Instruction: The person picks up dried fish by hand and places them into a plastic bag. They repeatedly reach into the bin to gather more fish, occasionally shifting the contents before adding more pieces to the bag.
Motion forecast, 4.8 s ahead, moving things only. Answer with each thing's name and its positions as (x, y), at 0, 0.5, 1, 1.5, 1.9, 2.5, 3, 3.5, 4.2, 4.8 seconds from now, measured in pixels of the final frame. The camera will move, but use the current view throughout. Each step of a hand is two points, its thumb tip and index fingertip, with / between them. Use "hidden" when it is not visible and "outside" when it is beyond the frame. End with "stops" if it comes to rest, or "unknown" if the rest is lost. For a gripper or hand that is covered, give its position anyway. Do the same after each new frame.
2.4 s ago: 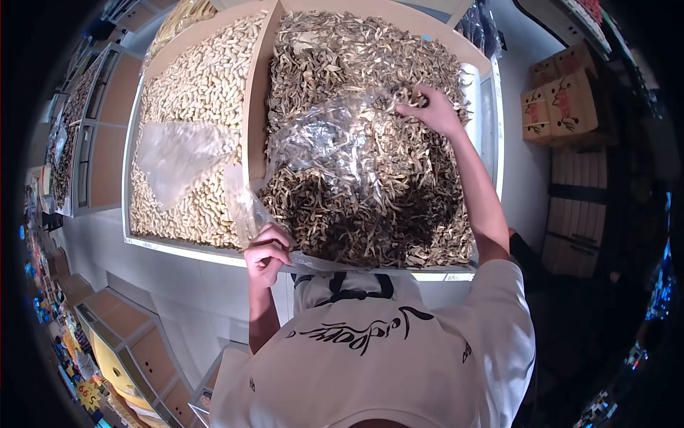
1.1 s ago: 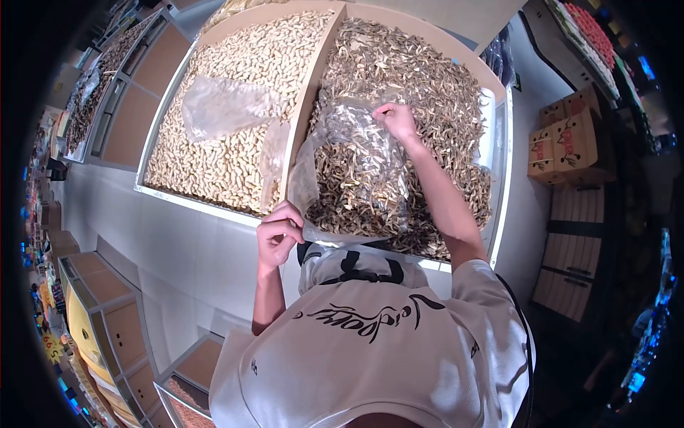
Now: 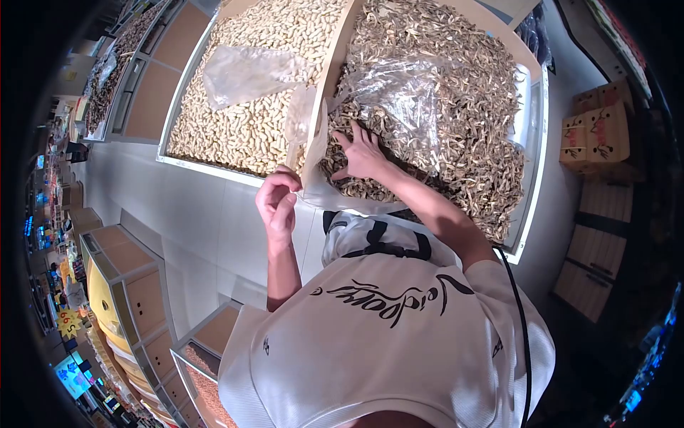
large clear plastic bag: (358, 112) (358, 111) (363, 115) (363, 113) (365, 111) (340, 109) (330, 98) (335, 94) (337, 94) (345, 119)
handful of dried fish: hidden hidden hidden hidden (343, 156) (411, 58) outside outside hidden hidden
left hand: (296, 191)/(293, 183) (327, 170)/(313, 182) (321, 195)/(316, 208) (317, 199)/(315, 209) (303, 188)/(305, 198) (309, 171)/(308, 180) (305, 165)/(301, 173) (305, 162)/(304, 166) (307, 164)/(303, 168) (307, 223)/(306, 219)
right hand: (336, 178)/(339, 132) (337, 163)/(332, 132) (330, 189)/(336, 145) (333, 180)/(331, 145) (351, 164)/(336, 142) (398, 77)/(404, 49) outside outside (413, 18)/(417, 5) (365, 165)/(361, 140)

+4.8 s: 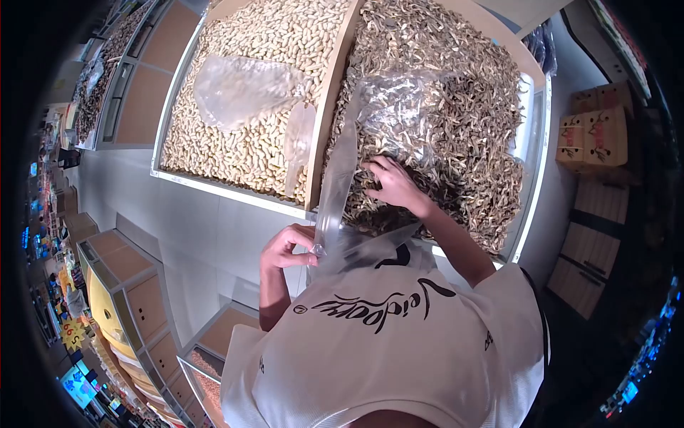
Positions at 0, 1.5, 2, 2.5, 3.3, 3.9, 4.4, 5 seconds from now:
large clear plastic bag: (351, 155) (384, 125) (382, 132) (375, 148) (370, 140) (354, 137) (344, 167) (359, 198)
left hand: (318, 264)/(316, 260) (359, 99)/(355, 97) (347, 119)/(341, 115) (328, 134)/(323, 132) (327, 128)/(327, 125) (321, 125)/(322, 121) (325, 164)/(326, 159) (331, 226)/(330, 224)
right hand: (368, 191)/(364, 165) (433, 158)/(442, 147) (427, 157)/(431, 155) (454, 155)/(454, 151) (406, 197)/(415, 190) (363, 204)/(373, 178) (350, 214)/(359, 180) (352, 216)/(363, 204)

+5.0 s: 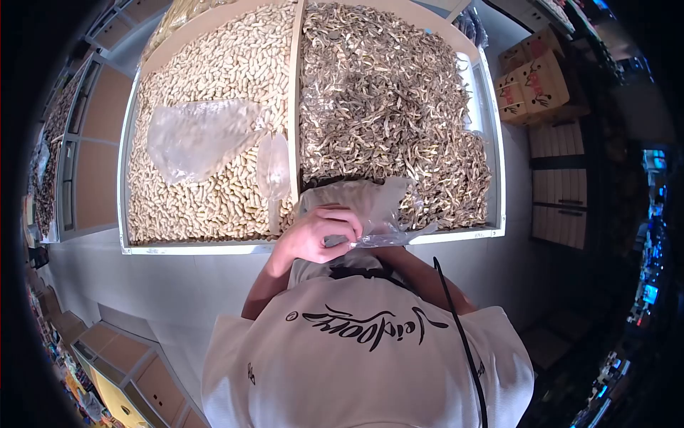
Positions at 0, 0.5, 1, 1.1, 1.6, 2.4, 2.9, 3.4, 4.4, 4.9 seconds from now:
large clear plastic bag: (369, 209) (381, 194) (375, 192) (374, 187) (354, 157) (366, 201) (358, 196) (358, 198) (361, 169) (355, 170)
handful of dried fish: hidden (351, 221) (358, 210) (359, 210) (402, 184) (393, 70) (338, 49) hidden hidden hidden
left hand: (349, 245)/(349, 243) (339, 212)/(338, 208) (337, 196)/(337, 193) (334, 192)/(335, 189) (337, 151)/(336, 143) (338, 227)/(344, 226) (330, 220)/(338, 218) (330, 221)/(338, 220) (335, 146)/(335, 140) (316, 144)/(313, 141)
right hand: (349, 233)/(354, 218) (356, 234)/(357, 217) (367, 221)/(357, 197) (370, 219)/(360, 196) (398, 201)/(402, 167) (384, 81)/(396, 57) (322, 58)/(339, 37) (321, 90)/(320, 65) (423, 195)/(422, 189) (413, 207)/(412, 190)

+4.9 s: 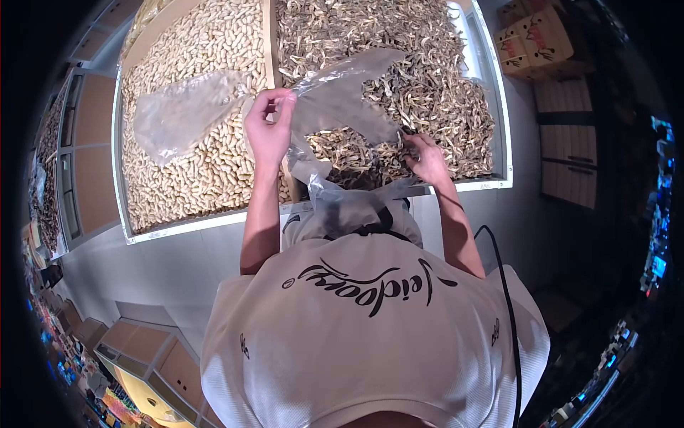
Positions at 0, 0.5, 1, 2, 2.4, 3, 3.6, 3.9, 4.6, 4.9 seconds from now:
large clear plastic bag: (337, 118) (334, 117) (337, 112) (342, 115) (346, 116) (354, 113) (356, 113) (356, 114) (355, 99) (343, 91)
handful of dried fish: hidden hidden hidden hidden (364, 175) (369, 167) (366, 167) (372, 164) (454, 76) outside
left hand: (292, 96)/(289, 93) (291, 99)/(289, 97) (292, 99)/(289, 97) (302, 106)/(300, 100) (308, 110)/(305, 105) (311, 112)/(307, 107) (315, 115)/(311, 110) (316, 115)/(311, 109) (311, 88)/(308, 84) (301, 87)/(299, 86)
right hand: (410, 156)/(407, 138) (394, 169)/(396, 141) (396, 177)/(407, 152) (371, 194)/(371, 155) (359, 193)/(368, 153) (368, 188)/(374, 154) (367, 183)/(370, 154) (372, 174)/(376, 151) (444, 85)/(447, 68) outside

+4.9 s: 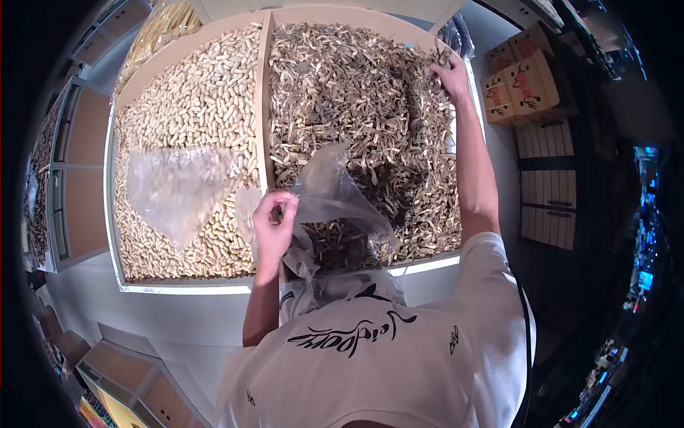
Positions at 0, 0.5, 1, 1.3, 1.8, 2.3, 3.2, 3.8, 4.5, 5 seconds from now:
large clear plastic bag: (333, 205) (330, 193) (322, 217) (324, 223) (322, 235) (332, 227) (339, 211) (345, 202) (356, 274) (352, 285)
handful of dried fish: hidden hidden hidden hidden hidden hidden (324, 247) (445, 197) (453, 146) hidden
left hand: (294, 199)/(292, 197) (294, 194)/(292, 193) (308, 259)/(278, 244) (313, 296)/(293, 288) (287, 306)/(286, 304) (290, 304)/(292, 307) (293, 217)/(277, 198) (315, 169)/(292, 136) (322, 301)/(328, 297) (319, 265)/(321, 260)
right hand: (428, 67)/(434, 60) (417, 53)/(425, 49) (378, 232)/(375, 223) (319, 270)/(314, 241) (305, 266)/(295, 238) (306, 251)/(299, 236) (332, 255)/(321, 231) (428, 209)/(445, 181) (445, 146)/(456, 134) (391, 180)/(392, 158)

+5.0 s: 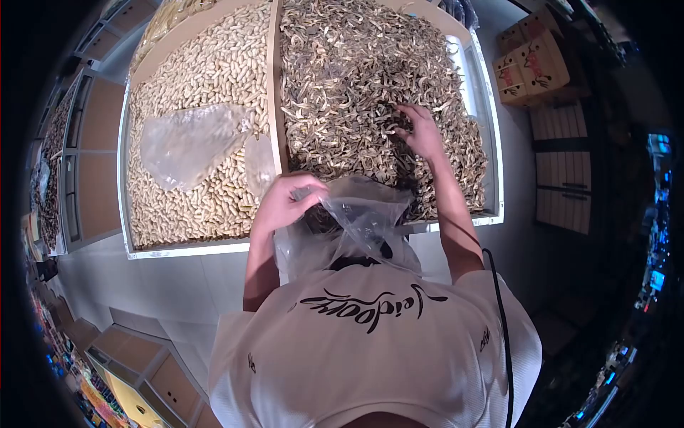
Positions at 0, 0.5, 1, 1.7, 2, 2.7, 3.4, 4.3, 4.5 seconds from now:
large clear plastic bag: (358, 219) (333, 179) (332, 177) (328, 177) (317, 182) (306, 184) (337, 176) (325, 174) (325, 177)
left hand: (323, 196)/(326, 191) (316, 178)/(294, 156) (331, 287)/(353, 281) (326, 287)/(346, 283) (321, 287)/(344, 281) (329, 294)/(347, 285) (339, 286)/(352, 280) (366, 298)/(362, 290) (364, 295)/(361, 288)
right hand: (399, 128)/(399, 106) (415, 184)/(409, 177) (395, 200)/(389, 188) (400, 197)/(404, 195) (397, 185)/(398, 183) (348, 221)/(343, 181) (327, 234)/(327, 193) (328, 211)/(323, 193) (326, 209)/(323, 191)

